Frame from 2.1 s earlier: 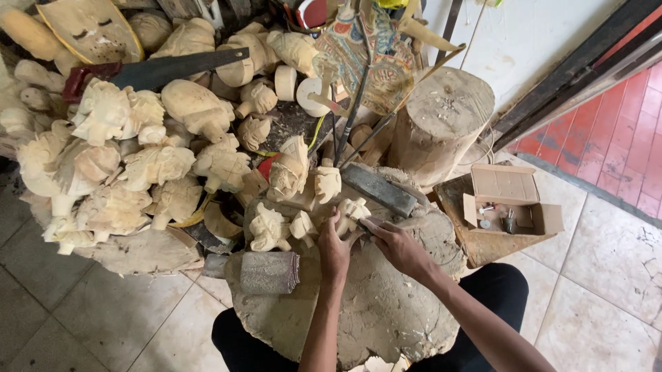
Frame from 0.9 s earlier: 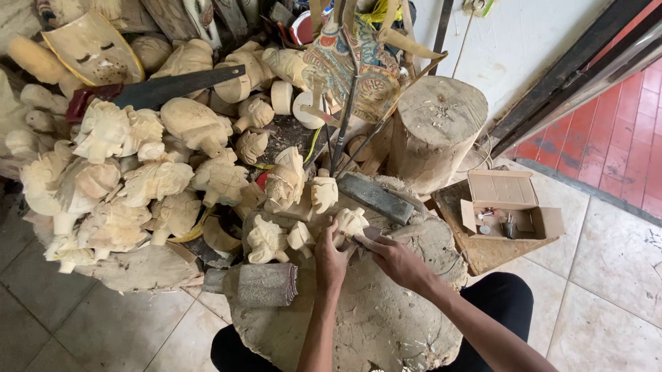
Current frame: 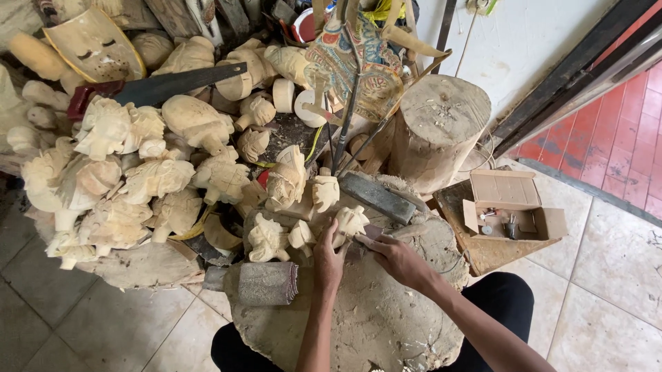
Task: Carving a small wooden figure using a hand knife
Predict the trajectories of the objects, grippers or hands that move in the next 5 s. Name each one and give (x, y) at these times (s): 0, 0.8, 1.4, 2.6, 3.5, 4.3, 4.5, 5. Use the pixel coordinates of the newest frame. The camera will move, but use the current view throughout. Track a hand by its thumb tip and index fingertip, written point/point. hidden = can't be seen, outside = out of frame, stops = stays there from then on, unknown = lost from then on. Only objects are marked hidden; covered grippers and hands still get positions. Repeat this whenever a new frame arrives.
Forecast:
right hand: (376, 257)/(364, 249) (379, 249)/(367, 233) (378, 245)/(371, 233) (379, 247)/(372, 239) (372, 247)/(363, 235) stops

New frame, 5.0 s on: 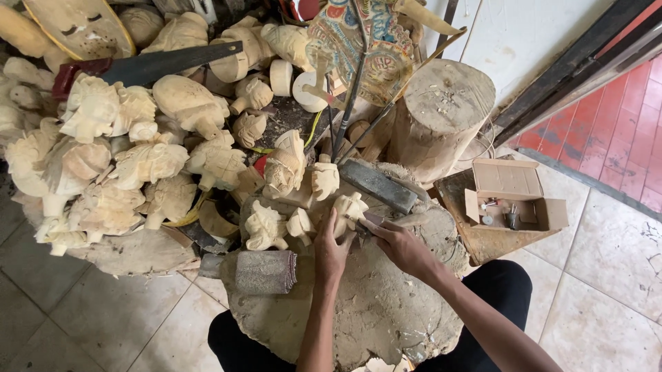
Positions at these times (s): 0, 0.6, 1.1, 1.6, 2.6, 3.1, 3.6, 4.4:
hand carving knife: (373, 226) (384, 221) (381, 223) (380, 225) (386, 220) (385, 219) (377, 222) (376, 222)
left hand: (355, 235)/(335, 209) (367, 241)/(340, 208) (358, 242)/(341, 200) (370, 244)/(337, 198) (371, 234)/(338, 196) (371, 227)/(335, 196) (365, 223)/(335, 198) (364, 223)/(337, 198)
right hand: (375, 242)/(364, 230) (384, 231)/(374, 213) (381, 234)/(370, 220) (383, 235)/(373, 220) (387, 230)/(380, 215) (387, 229)/(377, 211) (381, 232)/(374, 226) (378, 233)/(373, 227)

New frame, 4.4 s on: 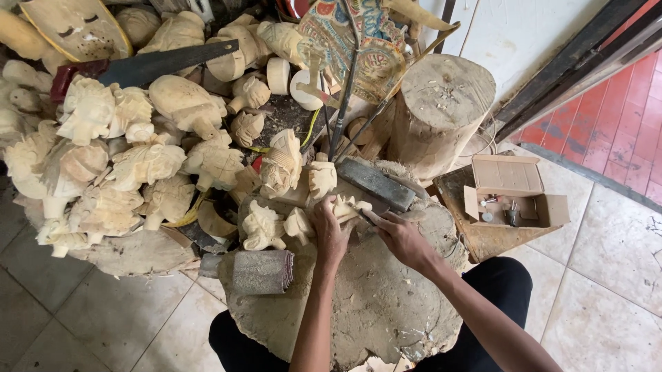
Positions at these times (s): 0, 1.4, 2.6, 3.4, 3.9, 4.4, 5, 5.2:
hand carving knife: (373, 220) (378, 218) (372, 217) (372, 219) (370, 218) (364, 217) (358, 213) (356, 212)
right hand: (376, 232)/(371, 226) (379, 225)/(370, 209) (377, 230)/(367, 217) (376, 229)/(368, 225) (374, 229)/(365, 223) (366, 226)/(358, 222) (359, 223)/(353, 219) (356, 221)/(351, 217)

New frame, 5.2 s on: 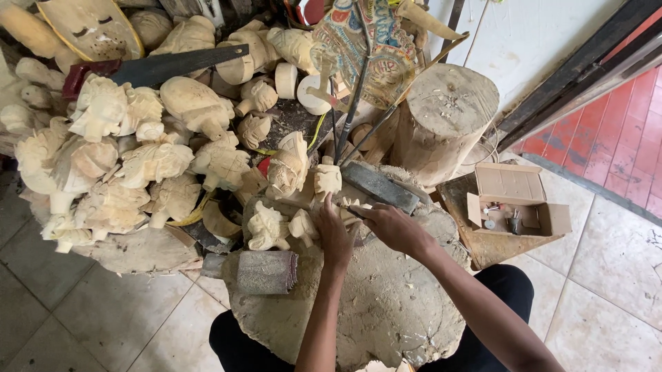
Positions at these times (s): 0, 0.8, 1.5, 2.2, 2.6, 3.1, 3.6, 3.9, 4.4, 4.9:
hand carving knife: (362, 214) (366, 218) (377, 220) (371, 224) (390, 197) (381, 210) (371, 221) (375, 221) (380, 220) (381, 219)
right hand: (362, 223)/(357, 219) (366, 228)/(357, 219) (381, 228)/(371, 213) (375, 236)/(365, 228) (390, 210)/(383, 188) (380, 222)/(367, 198) (371, 233)/(366, 227) (381, 236)/(371, 226) (386, 231)/(374, 212) (385, 232)/(373, 212)

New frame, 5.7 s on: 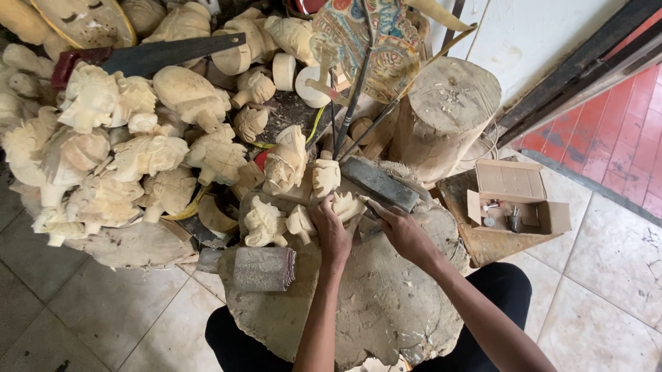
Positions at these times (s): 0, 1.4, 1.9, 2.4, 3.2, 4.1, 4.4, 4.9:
hand carving knife: (379, 213) (364, 215) (361, 211) (362, 213) (365, 214) (376, 203) (375, 205) (369, 207)
left hand: (363, 216)/(332, 194) (362, 222)/(324, 191) (363, 219)/(322, 192) (363, 220)/(321, 192) (364, 220)/(320, 191) (354, 227)/(331, 194) stops
right hand: (382, 221)/(371, 200) (361, 223)/(356, 216) (363, 215)/(349, 207) (363, 217)/(349, 207) (366, 218)/(351, 209) (380, 210)/(365, 197) (377, 212)/(365, 197) (367, 219)/(360, 206)

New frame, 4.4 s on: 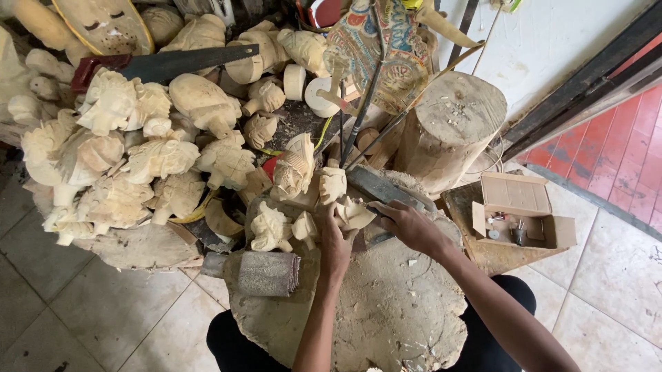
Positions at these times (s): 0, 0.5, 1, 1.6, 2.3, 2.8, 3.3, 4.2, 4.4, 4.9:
hand carving knife: (381, 212) (375, 214) (375, 215) (378, 216) (375, 219) (374, 220) (373, 216) stops
right hand: (383, 219)/(371, 204) (373, 225)/(366, 213) (376, 226)/(372, 219) (381, 226)/(378, 223) (376, 227)/(373, 227) (377, 230)/(375, 229) (377, 225)/(373, 220) (372, 221)/(371, 221) (373, 228)/(370, 227) (375, 224)/(370, 220)

